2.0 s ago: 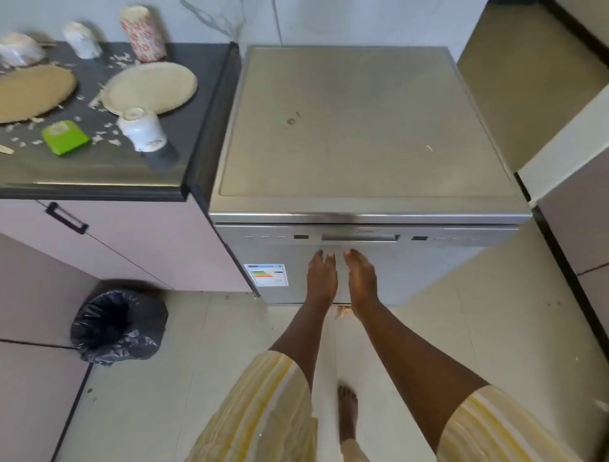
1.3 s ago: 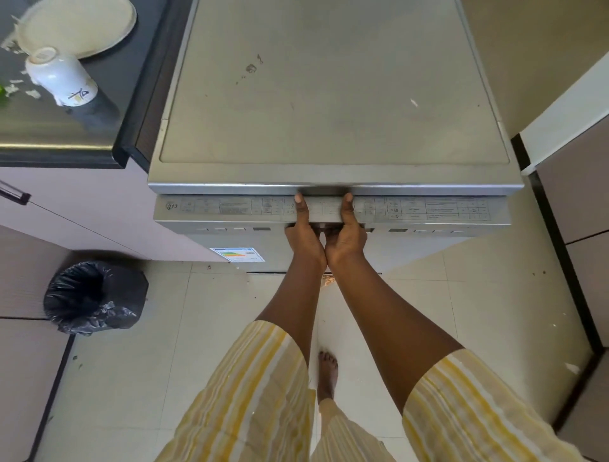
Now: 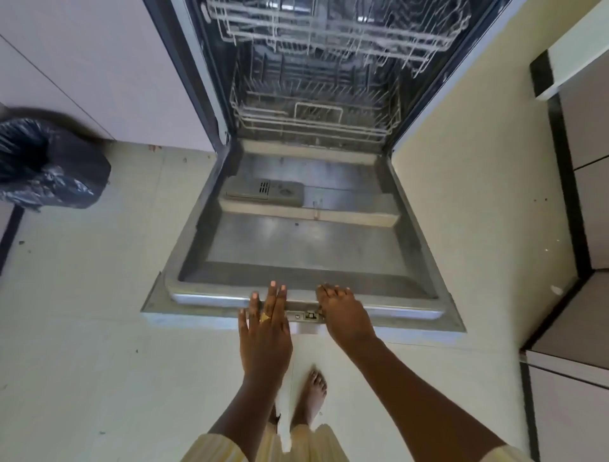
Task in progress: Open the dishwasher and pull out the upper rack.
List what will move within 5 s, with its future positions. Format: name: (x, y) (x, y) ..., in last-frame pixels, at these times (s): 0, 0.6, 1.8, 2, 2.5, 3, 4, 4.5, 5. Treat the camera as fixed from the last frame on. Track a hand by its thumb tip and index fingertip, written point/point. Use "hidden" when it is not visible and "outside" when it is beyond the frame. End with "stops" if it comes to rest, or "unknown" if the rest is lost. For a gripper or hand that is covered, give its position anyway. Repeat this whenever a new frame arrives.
upper wire dishwasher rack: (333, 24) (333, 24) (333, 24) (333, 24) (333, 24) (333, 21) (330, 73) (331, 87) (330, 85)
left hand: (285, 318)/(281, 291) (289, 343)/(277, 320) (290, 236)/(275, 209) (310, 156)/(294, 129) (320, 37)/outside (308, 55)/(307, 13) (310, 145)/(304, 109) (311, 151)/(300, 113) (229, 191)/(210, 161)
right hand: (329, 302)/(319, 278) (296, 345)/(302, 315) (291, 234)/(305, 207) (309, 160)/(327, 132) (339, 36)/outside (344, 53)/(364, 28) (354, 151)/(368, 121) (347, 156)/(365, 121) (245, 190)/(259, 152)

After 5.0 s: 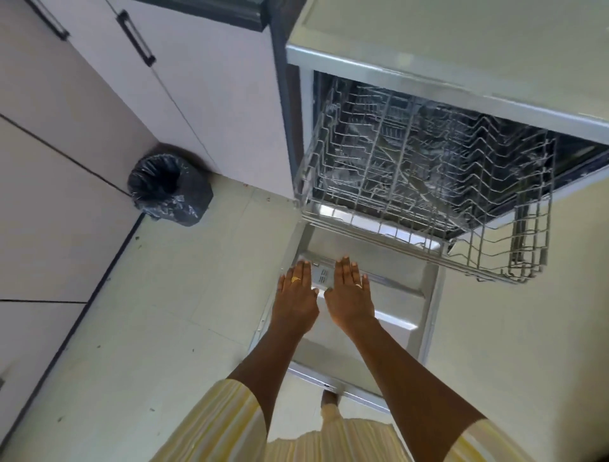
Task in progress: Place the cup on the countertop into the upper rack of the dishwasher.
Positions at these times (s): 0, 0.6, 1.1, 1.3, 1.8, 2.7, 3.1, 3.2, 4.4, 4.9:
left hand: (314, 284)/(305, 256) (115, 286)/(100, 253) (23, 215)/(2, 186) (10, 128)/outside outside outside outside outside outside outside
right hand: (325, 284)/(342, 255) (131, 283)/(146, 247) (45, 210)/(59, 174) (24, 129)/(37, 89) outside outside outside outside outside outside

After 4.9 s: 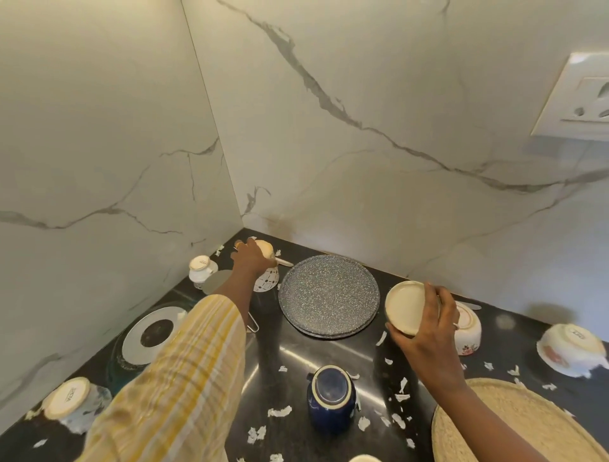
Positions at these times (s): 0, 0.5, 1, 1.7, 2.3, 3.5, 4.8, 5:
red patterned mug: (411, 308) (424, 314) (468, 424) hidden hidden hidden hidden hidden
white dotted mug: (264, 266) (263, 282) (306, 453) hidden hidden hidden hidden hidden
left hand: (277, 260)/(248, 239) (280, 292)/(248, 249) outside/(276, 395) unknown
right hand: (387, 329)/(425, 284) (404, 340)/(441, 284) outside/(473, 366) unknown

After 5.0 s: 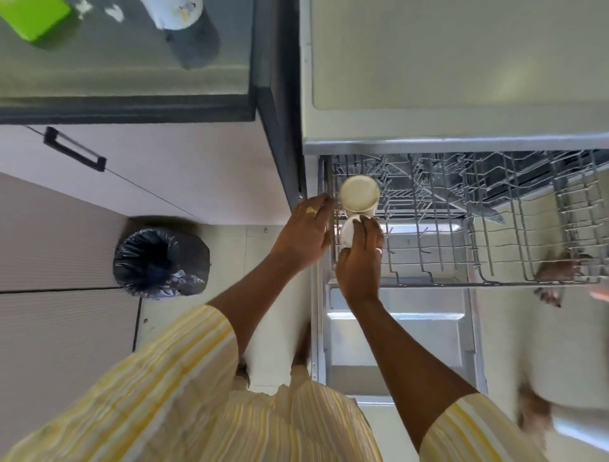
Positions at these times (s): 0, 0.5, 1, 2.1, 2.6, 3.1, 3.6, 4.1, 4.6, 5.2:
dark blue cup: outside outside outside outside outside outside outside (227, 235) (394, 203) (372, 154)
left hand: (327, 234)/(331, 197) (197, 238)/(176, 205) outside outside outside outside outside (175, 236)/(150, 206) (325, 204)/(312, 172) (339, 194)/(330, 164)
right hand: (348, 247)/(355, 222) (195, 241)/(203, 217) outside outside outside outside outside (224, 260)/(219, 207) (373, 218)/(410, 183) (361, 161)/(375, 148)

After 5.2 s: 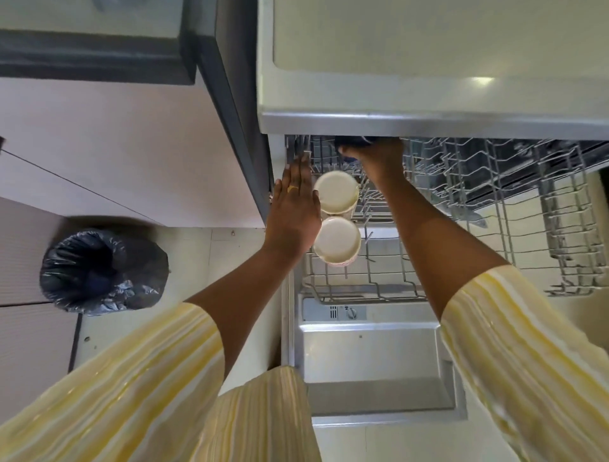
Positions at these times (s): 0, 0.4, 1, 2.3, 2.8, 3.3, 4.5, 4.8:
dark blue cup: (351, 146) (328, 152) (327, 153) stops
left hand: (312, 191)/(301, 155) (316, 197)/(302, 164) (312, 196)/(299, 165) (206, 237)/(196, 208) outside outside outside outside
right hand: (338, 154)/(355, 139) (327, 167)/(328, 154) (324, 153)/(325, 160) (228, 234)/(238, 213) (6, 68)/(2, 3) outside outside outside

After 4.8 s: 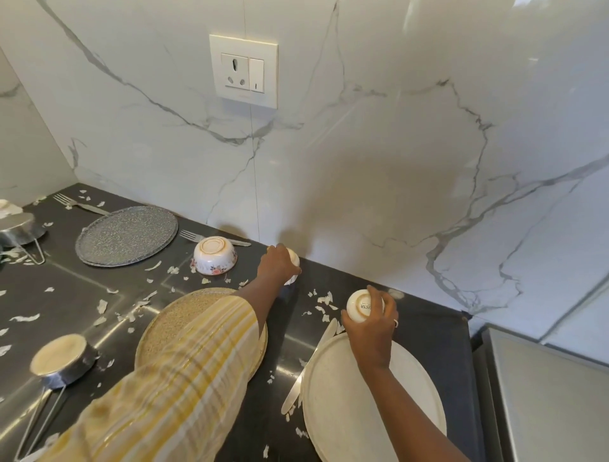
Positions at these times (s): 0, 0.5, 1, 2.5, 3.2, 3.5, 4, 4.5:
white teacup with gold motif: (362, 306) (331, 327) outside outside outside outside outside outside
small white floral teacup: (289, 264) (283, 283) outside outside outside outside outside outside
left hand: (301, 270)/(281, 252) (293, 294)/(279, 258) outside/(193, 406) outside outside outside outside outside
right hand: (340, 312)/(368, 287) (311, 331)/(339, 303) outside outside outside unknown

